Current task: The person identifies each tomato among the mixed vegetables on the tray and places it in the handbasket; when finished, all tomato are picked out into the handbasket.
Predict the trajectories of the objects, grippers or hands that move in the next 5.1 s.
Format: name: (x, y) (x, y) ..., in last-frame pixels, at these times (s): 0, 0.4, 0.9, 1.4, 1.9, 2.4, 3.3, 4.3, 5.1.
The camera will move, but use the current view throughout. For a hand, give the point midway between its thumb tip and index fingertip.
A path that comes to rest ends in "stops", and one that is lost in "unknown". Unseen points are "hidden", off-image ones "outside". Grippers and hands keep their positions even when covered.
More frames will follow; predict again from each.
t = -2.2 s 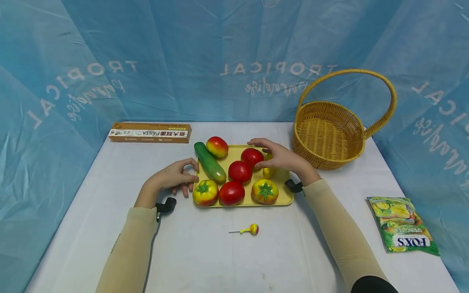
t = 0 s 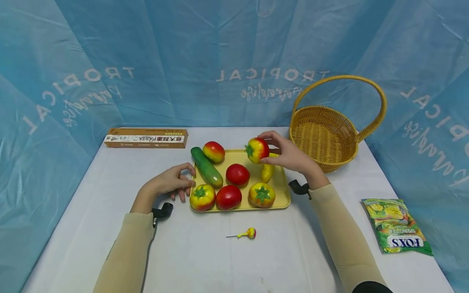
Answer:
red and yellow tomato: (257, 150) (267, 145) (307, 127) (310, 132) (306, 137) (301, 134) stops
right hand: (255, 149) (266, 143) (305, 128) (310, 133) (310, 134) (307, 125) (267, 161) (254, 192) (255, 189)

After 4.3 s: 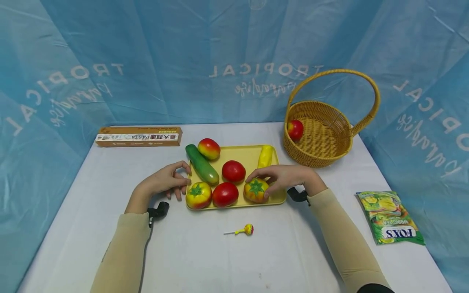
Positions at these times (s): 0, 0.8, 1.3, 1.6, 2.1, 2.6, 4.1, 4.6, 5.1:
red and yellow tomato: (256, 190) (256, 187) (261, 168) (270, 150) (304, 122) (312, 127) (312, 134) stops
right hand: (250, 189) (251, 185) (257, 167) (267, 149) (298, 119) (306, 123) (308, 115) (253, 130) (226, 161)

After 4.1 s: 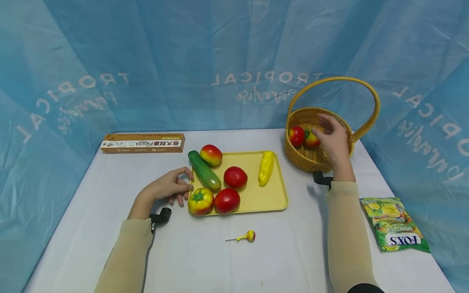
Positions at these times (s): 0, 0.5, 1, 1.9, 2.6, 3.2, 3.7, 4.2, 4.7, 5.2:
red and yellow tomato: (235, 177) (235, 177) (235, 177) (239, 168) (242, 163) (250, 150) (284, 131) (306, 130) (309, 140) (303, 151)
right hand: (308, 121) (255, 136) (227, 167) (229, 169) (233, 163) (247, 149) (282, 131) (301, 128) (304, 137) (309, 132)

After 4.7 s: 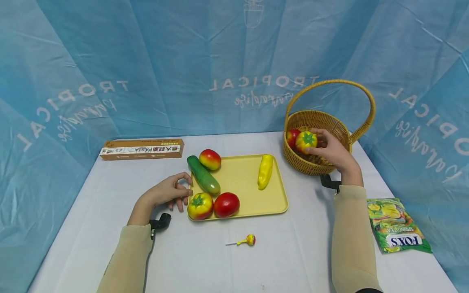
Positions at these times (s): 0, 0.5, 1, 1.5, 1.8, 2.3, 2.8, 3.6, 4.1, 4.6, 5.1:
red and yellow tomato: (306, 142) (300, 153) stops
red and yellow tomato: (226, 205) (226, 205) (226, 205) (226, 205) (226, 205) (226, 205) (226, 204) (234, 186) (243, 173) (253, 160) (264, 150)
right hand: (302, 139) (307, 134) (282, 135) (241, 166) (233, 177) (225, 197) (222, 204) (230, 186) (239, 170) (248, 157) (260, 150)

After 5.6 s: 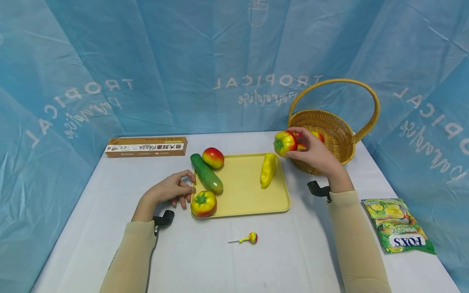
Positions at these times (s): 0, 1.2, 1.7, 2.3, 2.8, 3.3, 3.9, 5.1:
red and yellow tomato: (286, 144) (322, 142) (327, 158) stops
red and yellow tomato: (204, 204) (204, 204) (204, 204) (204, 204) (204, 204) (204, 204) (201, 203) (210, 182)
right hand: (281, 142) (317, 134) (315, 130) (267, 140) (210, 176) (197, 196) (196, 200) (207, 181)

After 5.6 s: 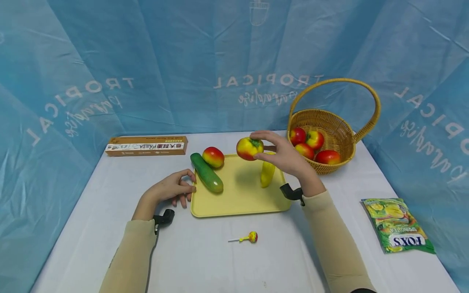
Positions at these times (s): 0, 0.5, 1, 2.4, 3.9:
red and yellow tomato: (250, 148) (296, 136) (316, 139) (322, 143) (322, 143)
right hand: (247, 147) (292, 134) (311, 136) (316, 128) (205, 147)

